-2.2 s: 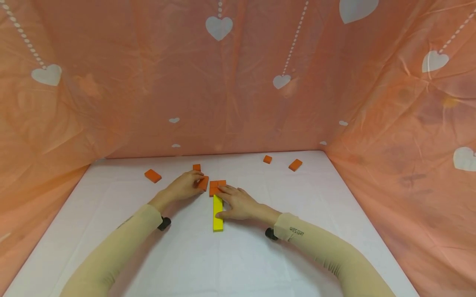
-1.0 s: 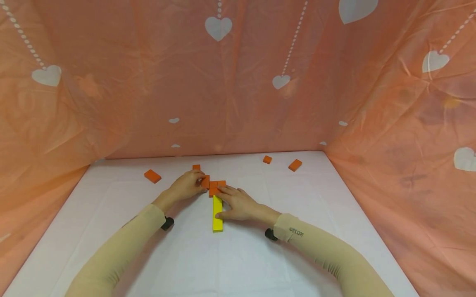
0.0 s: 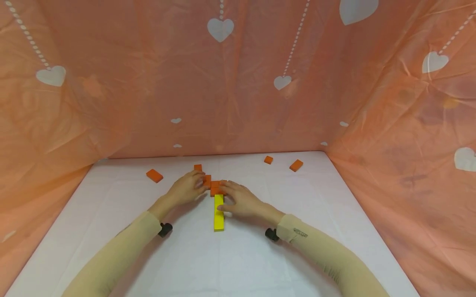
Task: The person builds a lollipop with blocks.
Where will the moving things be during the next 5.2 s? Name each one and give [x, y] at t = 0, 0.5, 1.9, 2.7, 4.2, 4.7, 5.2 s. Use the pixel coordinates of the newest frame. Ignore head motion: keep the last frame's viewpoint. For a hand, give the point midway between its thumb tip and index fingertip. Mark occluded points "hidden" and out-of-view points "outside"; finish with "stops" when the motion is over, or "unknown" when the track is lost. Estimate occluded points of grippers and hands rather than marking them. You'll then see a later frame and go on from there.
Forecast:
orange rectangular block: [296, 166] [296, 166] [295, 166] [285, 166] [237, 177] [232, 181] [231, 182]
left hand: [204, 183] [215, 196] unknown
right hand: [215, 198] [243, 176] [293, 166] [283, 165] [233, 178] [229, 182] [227, 183]

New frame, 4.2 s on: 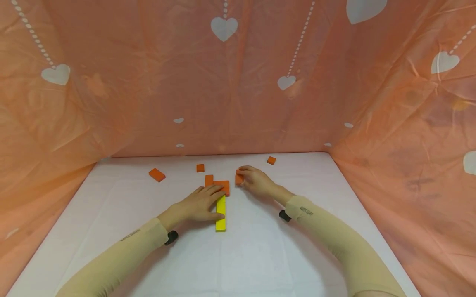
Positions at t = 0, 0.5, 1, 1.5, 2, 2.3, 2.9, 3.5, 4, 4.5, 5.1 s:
right hand: [236, 178] [231, 182] [230, 183] [229, 182] [229, 183] [232, 180] [224, 198] unknown

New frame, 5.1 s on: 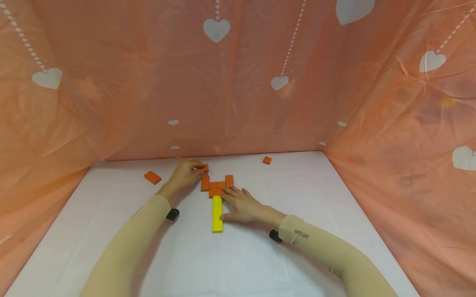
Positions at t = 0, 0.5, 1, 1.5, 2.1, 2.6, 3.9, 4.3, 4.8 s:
small orange square block: [205, 167] [214, 172] [215, 177] stops
left hand: [201, 170] [209, 174] [212, 177] [212, 175] [212, 177] [213, 178] [204, 178] [210, 189] [216, 201]

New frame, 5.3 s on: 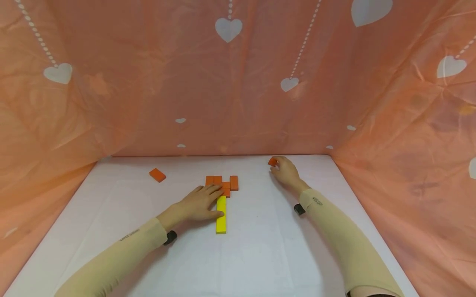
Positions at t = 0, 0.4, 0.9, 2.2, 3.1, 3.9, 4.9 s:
small orange square block: [272, 162] [272, 162] [272, 162] [232, 173] [225, 177] stops
right hand: [269, 165] [270, 163] [270, 163] [231, 173] [225, 178] [226, 177] [233, 180]

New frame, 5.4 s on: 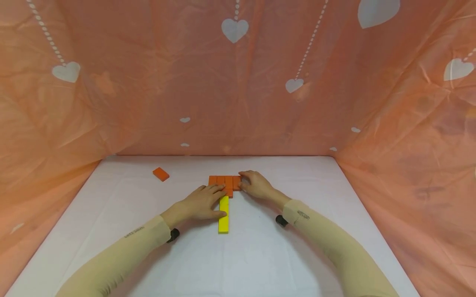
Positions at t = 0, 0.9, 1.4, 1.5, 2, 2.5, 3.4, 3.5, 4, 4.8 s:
orange rectangular block: [161, 174] [161, 174] [161, 174] [161, 174] [161, 174] [161, 174] [164, 173] [166, 172] [187, 165] [216, 163]
left hand: [223, 203] [218, 196] [196, 180] [191, 179] [163, 174] [157, 176] [160, 174] [163, 173] [185, 164] [214, 164]
right hand: [235, 179] [229, 196] [221, 204] stops

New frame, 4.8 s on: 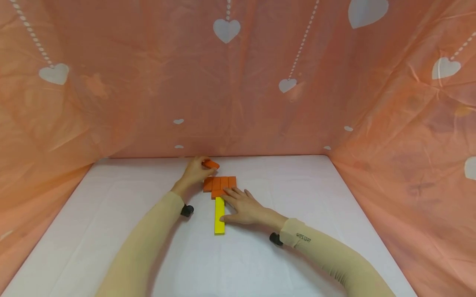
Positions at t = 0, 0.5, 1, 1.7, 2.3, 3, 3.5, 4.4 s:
orange rectangular block: [211, 164] [217, 167] [217, 169] [217, 170] [220, 171] stops

